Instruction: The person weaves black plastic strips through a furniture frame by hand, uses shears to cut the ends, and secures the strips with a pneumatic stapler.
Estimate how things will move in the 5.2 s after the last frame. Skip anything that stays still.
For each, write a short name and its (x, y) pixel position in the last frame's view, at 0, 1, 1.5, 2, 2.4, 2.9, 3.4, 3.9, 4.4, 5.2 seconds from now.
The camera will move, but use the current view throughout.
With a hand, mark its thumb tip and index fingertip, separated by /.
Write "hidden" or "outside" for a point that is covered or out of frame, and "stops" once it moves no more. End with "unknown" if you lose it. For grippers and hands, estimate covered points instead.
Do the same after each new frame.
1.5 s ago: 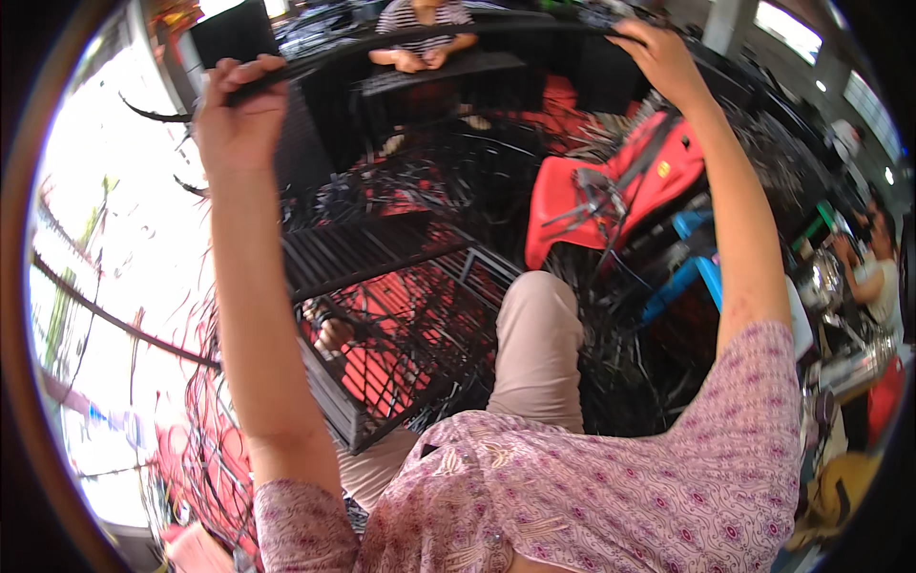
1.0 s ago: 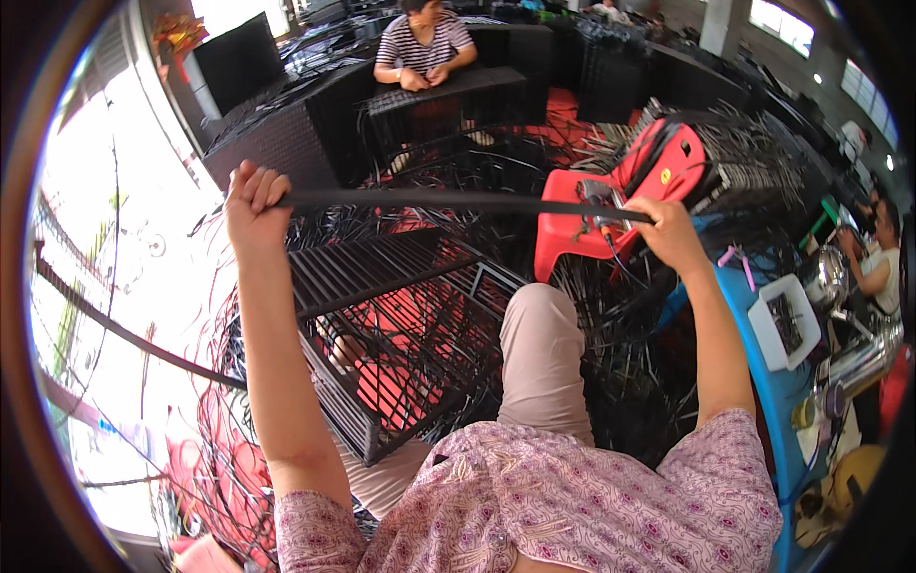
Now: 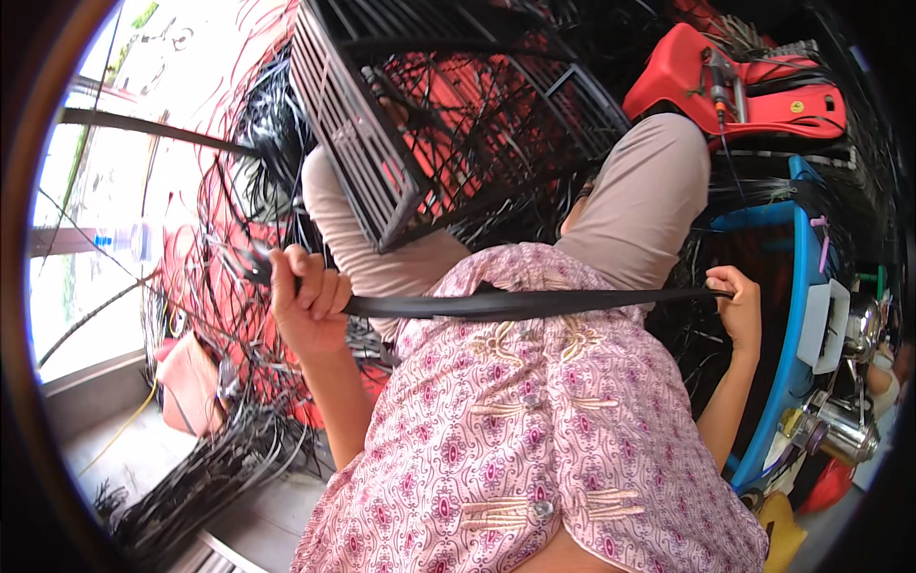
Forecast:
bundle of long black plastic strips: (508, 304) (478, 236) stops
black slatted furniture frame: (444, 100) (444, 100) (440, 144) (431, 163) (424, 165) (454, 130) (455, 107) (442, 91) (443, 137) (425, 167)
short black plastic strip: hidden (434, 208) (425, 184) (431, 175) (445, 150) (433, 122) (472, 102) (502, 89) hidden hidden
left hand: (274, 252)/(304, 269) (314, 274)/(314, 313) (408, 234)/(378, 212) (402, 247)/(377, 228) (410, 244)/(373, 224) (432, 208)/(411, 206) (447, 179)/(429, 172) (483, 200)/(466, 189) (435, 231)/(419, 224) (438, 259)/(413, 259)
right hand: (711, 282)/(713, 278) (543, 163)/(535, 185) (439, 195)/(430, 189) (442, 175)/(439, 176) (441, 152)/(427, 166) (425, 112)/(407, 123) (396, 96)/(389, 108) (488, 55)/(474, 59) (441, 127)/(435, 130) (417, 203)/(397, 211)

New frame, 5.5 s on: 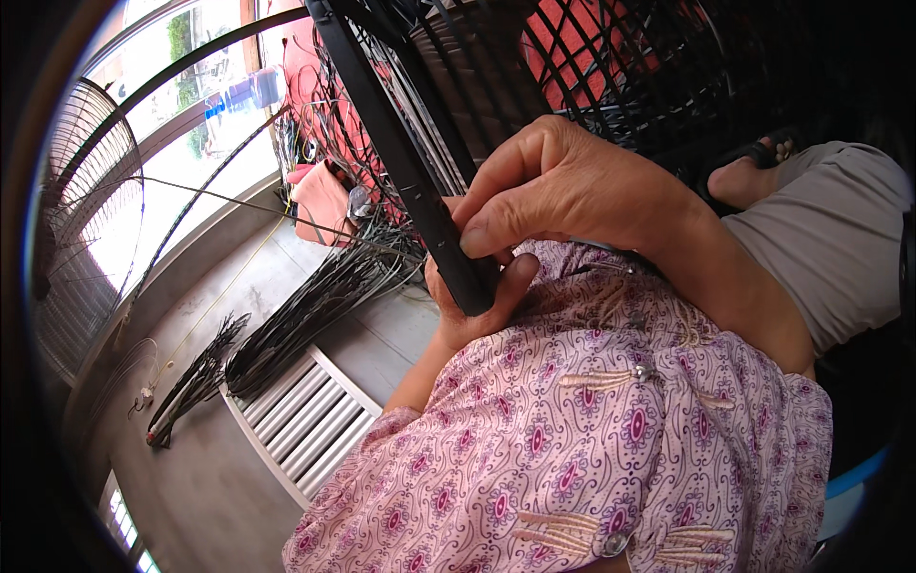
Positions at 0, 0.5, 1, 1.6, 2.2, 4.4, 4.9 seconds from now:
black slatted furniture frame: (558, 72) (574, 64) (585, 62) outside outside (750, 56) (748, 85)
left hand: (524, 264)/(491, 245) (539, 264)/(491, 199) (542, 243)/(477, 191) (391, 130)/(376, 143) (258, 60)/(291, 102) (592, 29)/(588, 3) (584, 66)/(575, 23)
right hand: (470, 242)/(452, 230) (493, 235)/(472, 232) (491, 231)/(467, 228) (770, 19)/(792, 26) unknown

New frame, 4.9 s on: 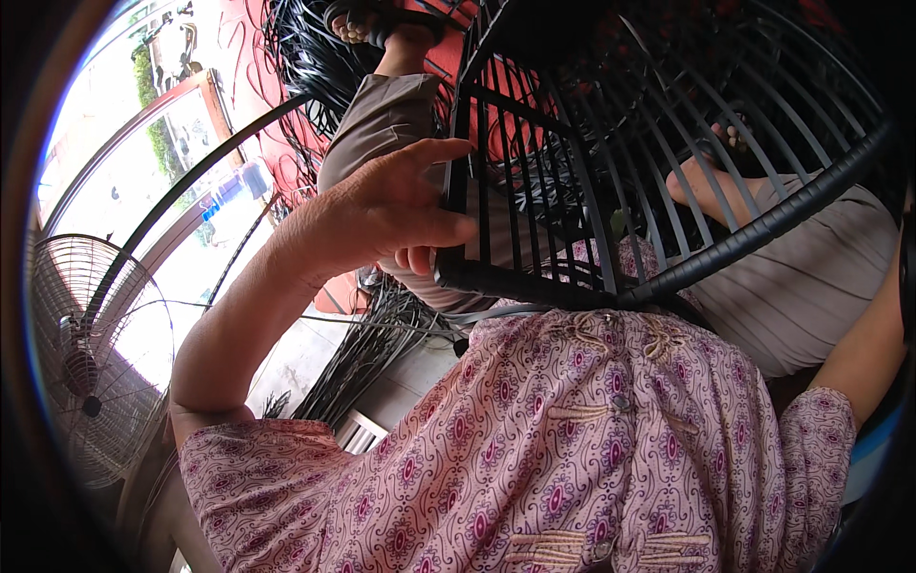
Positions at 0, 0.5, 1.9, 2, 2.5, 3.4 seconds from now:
black slatted furniture frame: (651, 150) (685, 113) hidden hidden hidden hidden
left hand: (470, 223)/(469, 146) (468, 215)/(479, 160) (482, 81)/(490, 89) (506, 46)/(509, 57) (615, 1)/(622, 19) (636, 79)/(639, 63)

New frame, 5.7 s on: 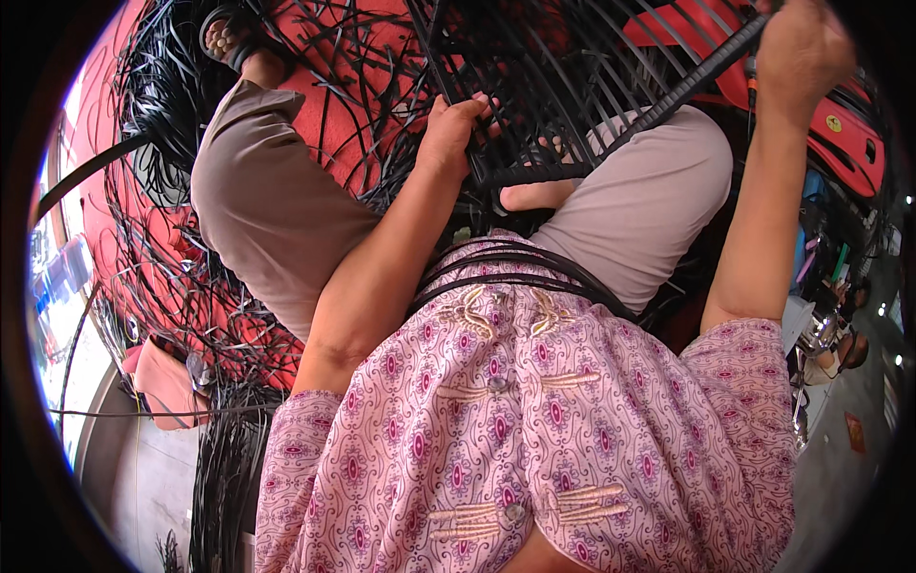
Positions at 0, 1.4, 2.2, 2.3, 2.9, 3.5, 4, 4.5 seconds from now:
black slatted furniture frame: (587, 57) (593, 50) (595, 42) (598, 41) (599, 34) (600, 31) stops
curved pointed metal weaving tool: hidden (546, 174) (519, 181) (524, 186) (539, 182) (534, 182) (529, 188) (543, 176)
left hand: (480, 97)/(477, 91) (481, 83)/(480, 83) (471, 72)/(477, 80) (473, 70)/(479, 79) (477, 70)/(478, 77) (477, 71)/(477, 77) (467, 60)/(477, 73) (461, 55)/(480, 68)

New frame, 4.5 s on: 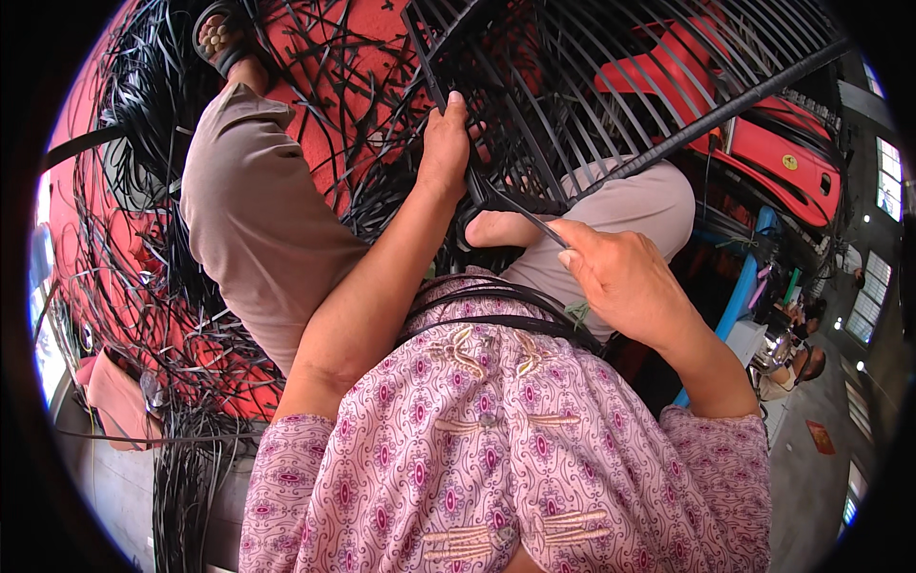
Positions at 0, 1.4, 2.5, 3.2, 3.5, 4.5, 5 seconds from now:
black slatted furniture frame: (590, 79) (588, 83) (582, 91) stops
curved pointed metal weaving tool: (532, 219) (518, 222) (535, 220) (535, 212) (525, 223) (523, 228) (501, 227)
right hand: (572, 258)/(556, 225) (554, 269)/(545, 233) (569, 261)/(559, 219) (575, 250)/(556, 217) (561, 269)/(551, 232) (551, 267)/(539, 232) (517, 276)/(519, 236)

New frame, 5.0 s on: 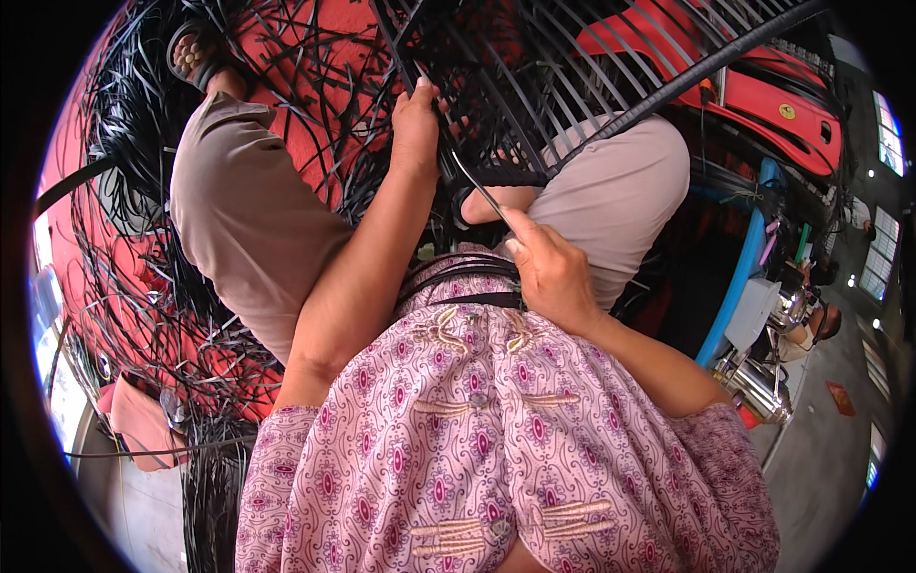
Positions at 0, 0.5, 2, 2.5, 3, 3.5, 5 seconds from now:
black slatted furniture frame: (561, 57) (553, 61) (550, 57) (548, 55) (540, 57) (540, 62) (544, 11)
curved pointed metal weaving tool: (487, 196) (540, 142) (443, 110) (439, 108) (435, 109) (442, 95) (739, 103)
left hand: (425, 78)/(440, 87) (429, 80)/(442, 88) (421, 68)/(445, 80) (432, 87)/(431, 98) (436, 137)/(432, 140) (436, 139)/(427, 139) (433, 161)/(427, 161)
right hand: (509, 246)/(506, 204) (527, 184)/(520, 173) (468, 169)/(469, 151) (452, 153)/(462, 147) (443, 162)/(456, 150) (450, 148)/(460, 144) (724, 109)/(722, 103)

